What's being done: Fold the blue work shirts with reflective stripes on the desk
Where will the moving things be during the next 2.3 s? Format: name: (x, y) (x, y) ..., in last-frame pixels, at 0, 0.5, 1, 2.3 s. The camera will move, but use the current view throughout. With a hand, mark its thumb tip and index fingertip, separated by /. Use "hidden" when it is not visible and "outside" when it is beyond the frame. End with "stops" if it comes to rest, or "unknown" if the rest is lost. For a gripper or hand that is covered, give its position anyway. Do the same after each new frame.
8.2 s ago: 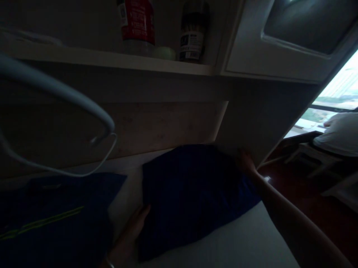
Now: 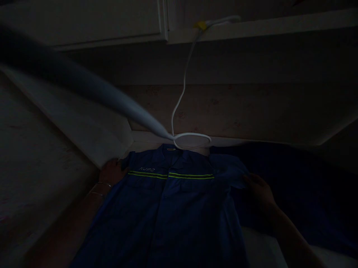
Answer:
blue work shirt with thin reflective stripes: (165, 208) (164, 213) (162, 216) (166, 212)
left hand: (126, 166)/(122, 163) (121, 155)/(119, 156) unknown
right hand: (243, 175)/(244, 174) (244, 175)/(245, 176) (244, 176)/(246, 175) (187, 176)/(185, 173)

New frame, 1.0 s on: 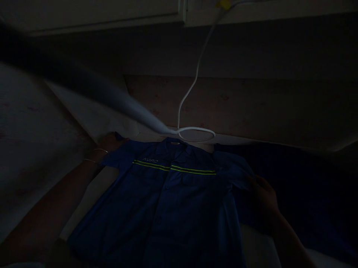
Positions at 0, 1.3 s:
right hand: (248, 176)/(249, 175) (189, 170)/(187, 167)

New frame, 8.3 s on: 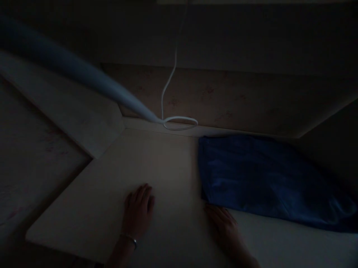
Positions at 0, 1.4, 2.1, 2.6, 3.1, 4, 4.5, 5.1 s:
blue work shirt with thin reflective stripes: (268, 181) (261, 180) (274, 214) (276, 239) (226, 217) (138, 185) (144, 178) (140, 170)
left hand: (152, 198)/(153, 189) (208, 158)/(204, 159) (196, 212)/(198, 212) (216, 183)/(206, 173) (175, 168)/(175, 168) (140, 152)/(136, 148) (138, 145)/(137, 142) (136, 139)/(138, 137)
right hand: (211, 217)/(203, 210) (298, 172)/(302, 172) unknown

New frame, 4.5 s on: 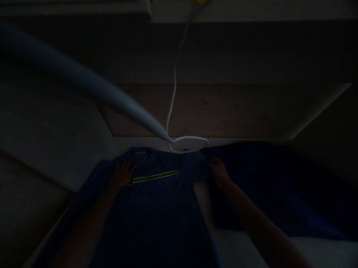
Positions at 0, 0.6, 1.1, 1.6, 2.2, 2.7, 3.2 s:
blue work shirt with thin reflective stripes: (145, 214) (140, 203) (128, 229) (133, 239) (162, 242) stops
navy work shirt with wide reflective stripe: (280, 192) (280, 192) (280, 192) (280, 192) (280, 192) (270, 189) (259, 184)
left hand: (133, 167)/(132, 162) (131, 160)/(133, 156) (108, 180)/(105, 177) (136, 227)/(134, 209) (159, 229)/(158, 218) (221, 187)/(214, 180) unknown
right hand: (208, 162)/(206, 155) (147, 257)/(141, 238) outside/(141, 238) outside outside unknown

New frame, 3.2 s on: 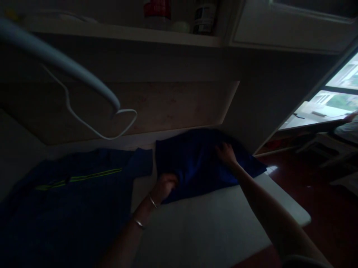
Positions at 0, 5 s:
navy work shirt with wide reflective stripe: (201, 162) (69, 227)
right hand: (218, 145)/(223, 142) (163, 155)/(165, 150)

